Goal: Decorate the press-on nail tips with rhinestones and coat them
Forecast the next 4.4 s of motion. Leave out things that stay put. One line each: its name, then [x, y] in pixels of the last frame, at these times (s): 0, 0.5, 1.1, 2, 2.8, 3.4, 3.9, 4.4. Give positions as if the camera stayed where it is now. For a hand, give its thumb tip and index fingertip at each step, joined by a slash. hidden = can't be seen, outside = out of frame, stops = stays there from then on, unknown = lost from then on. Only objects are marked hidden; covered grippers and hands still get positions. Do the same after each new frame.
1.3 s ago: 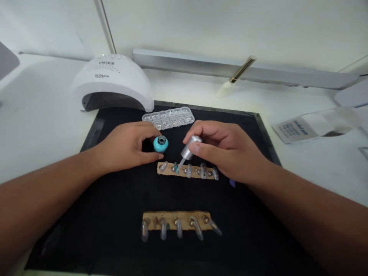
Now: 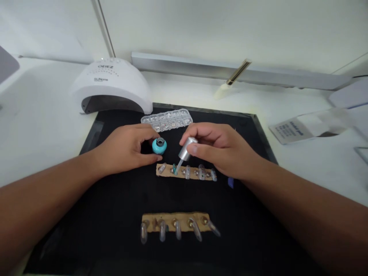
silver polish cap with brush: [187, 150] [188, 150] [192, 145] [180, 150] [217, 122] [236, 123] [186, 165] [181, 161]
cardboard strip with decorated nail tips: [186, 172] [186, 172] [186, 172] [186, 172] [186, 172] [186, 172] [191, 180] [187, 181]
left hand: [159, 154]/[157, 147] [159, 154]/[158, 146] [160, 154]/[157, 147] [158, 153]/[158, 146] [156, 157]/[159, 142] [154, 180]/[158, 165] [160, 183]/[161, 175] [160, 183]/[162, 177]
right hand: [184, 144]/[182, 148] [185, 145]/[183, 148] [188, 139]/[186, 142] [173, 147]/[175, 149] [227, 108]/[207, 119] [250, 111]/[222, 113] [187, 168]/[178, 160] [181, 164]/[173, 156]

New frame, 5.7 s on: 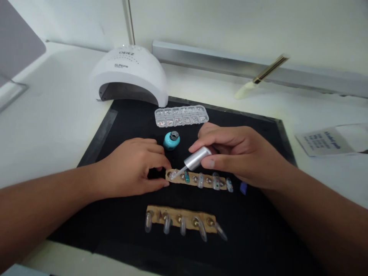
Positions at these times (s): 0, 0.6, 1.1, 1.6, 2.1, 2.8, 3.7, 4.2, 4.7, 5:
silver polish cap with brush: [197, 158] [199, 157] [202, 149] [197, 152] [196, 158] [194, 156] [196, 156] [198, 159] [199, 148] [195, 158]
right hand: [197, 160]/[190, 153] [199, 159]/[192, 151] [199, 150]/[195, 145] [194, 153]/[189, 149] [195, 158]/[190, 153] [192, 156]/[187, 153] [192, 156]/[188, 152] [195, 160]/[190, 154] [192, 148]/[192, 148] [192, 157]/[189, 153]

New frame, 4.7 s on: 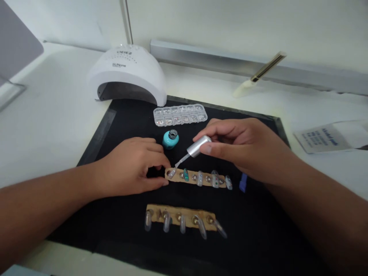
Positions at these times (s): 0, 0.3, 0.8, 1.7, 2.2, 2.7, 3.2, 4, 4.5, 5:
silver polish cap with brush: [198, 146] [194, 156] [200, 148] [197, 150] [194, 157] [196, 157] [205, 146] hidden hidden outside
cardboard strip with decorated nail tips: [198, 178] [199, 178] [199, 178] [200, 179] [200, 179] [200, 179] [201, 179] [192, 187] [85, 128] [114, 104]
left hand: [167, 177]/[169, 172] [167, 178]/[169, 171] [167, 178]/[168, 172] [167, 178]/[170, 172] [167, 178]/[169, 172] [167, 178]/[170, 172] [168, 178]/[170, 172] [161, 174]/[159, 165] [68, 140]/[64, 137] [111, 113]/[106, 106]
right hand: [191, 146]/[191, 146] [191, 155]/[188, 152] [194, 146]/[192, 145] [193, 149]/[189, 148] [192, 159]/[186, 153] [194, 157]/[189, 153] [201, 144]/[198, 143] unknown

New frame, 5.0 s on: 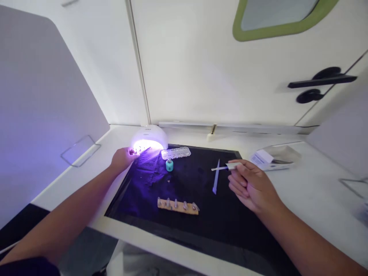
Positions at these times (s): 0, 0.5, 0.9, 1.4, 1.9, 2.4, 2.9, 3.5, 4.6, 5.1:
turquoise gel polish bottle: [169, 166] [169, 166] [169, 166] [169, 166] [170, 165] [170, 165] [171, 166] [170, 167] [208, 153] [204, 149]
silver polish cap with brush: [233, 166] [230, 168] [226, 167] [205, 153] [176, 147] [169, 156] [169, 156] [169, 161] [210, 147] [204, 144]
cardboard strip with decorated nail tips: [141, 150] [145, 145] stops
left hand: [138, 155]/[135, 152] [141, 151]/[138, 148] [145, 151]/[142, 147] [158, 160]/[157, 157] [170, 173]/[169, 169] [170, 172]/[168, 170] [171, 173]/[169, 170] [170, 173]/[167, 171] [207, 158]/[204, 153] [201, 153]/[198, 149]
right hand: [235, 163]/[230, 163] [232, 164]/[227, 165] [226, 164]/[223, 165] [205, 152]/[204, 151] [174, 149]/[177, 151] [169, 158]/[171, 159] [172, 157]/[171, 148] [243, 165]/[238, 161] [253, 200]/[266, 204] [243, 206]/[250, 208]

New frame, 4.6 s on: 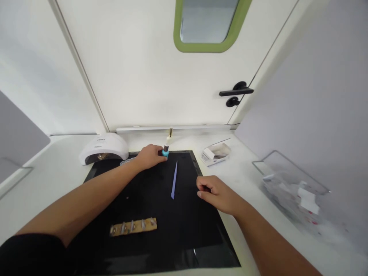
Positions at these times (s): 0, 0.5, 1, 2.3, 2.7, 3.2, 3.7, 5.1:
cardboard strip with clear nail tips: [133, 227] [133, 227] [133, 227] [150, 200] stops
clear plastic rhinestone case: [131, 160] [131, 160] [131, 160] [131, 160] [134, 158] [139, 160] [149, 166] [145, 166]
left hand: [165, 158]/[163, 153] [162, 153]/[159, 149] [134, 158]/[137, 151] [131, 210]/[134, 201] [116, 161]/[120, 158] [127, 167]/[125, 160] [134, 174]/[134, 168] [128, 164]/[129, 162]
right hand: [198, 192]/[207, 193] [193, 198]/[197, 199] unknown

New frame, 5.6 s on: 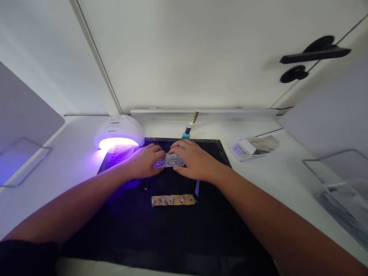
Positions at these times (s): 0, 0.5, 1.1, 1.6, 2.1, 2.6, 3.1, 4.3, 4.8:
clear plastic rhinestone case: [170, 161] [170, 171] [166, 169] [166, 169] [162, 170] [164, 171] [164, 172] [163, 170] [166, 172]
left hand: [161, 167]/[162, 161] [164, 175]/[166, 165] [158, 173]/[157, 167] [164, 175]/[165, 168] [163, 173]/[165, 168] [165, 172]/[165, 170] [164, 174]/[166, 173] [167, 174]/[173, 166] [167, 174]/[174, 167]
right hand: [176, 166]/[170, 156] [172, 177]/[172, 164] [173, 174]/[176, 167] [169, 176]/[172, 169] [171, 172]/[171, 169] [169, 173]/[175, 174] [169, 170]/[173, 174] [193, 159]/[187, 157] [206, 166]/[203, 173]

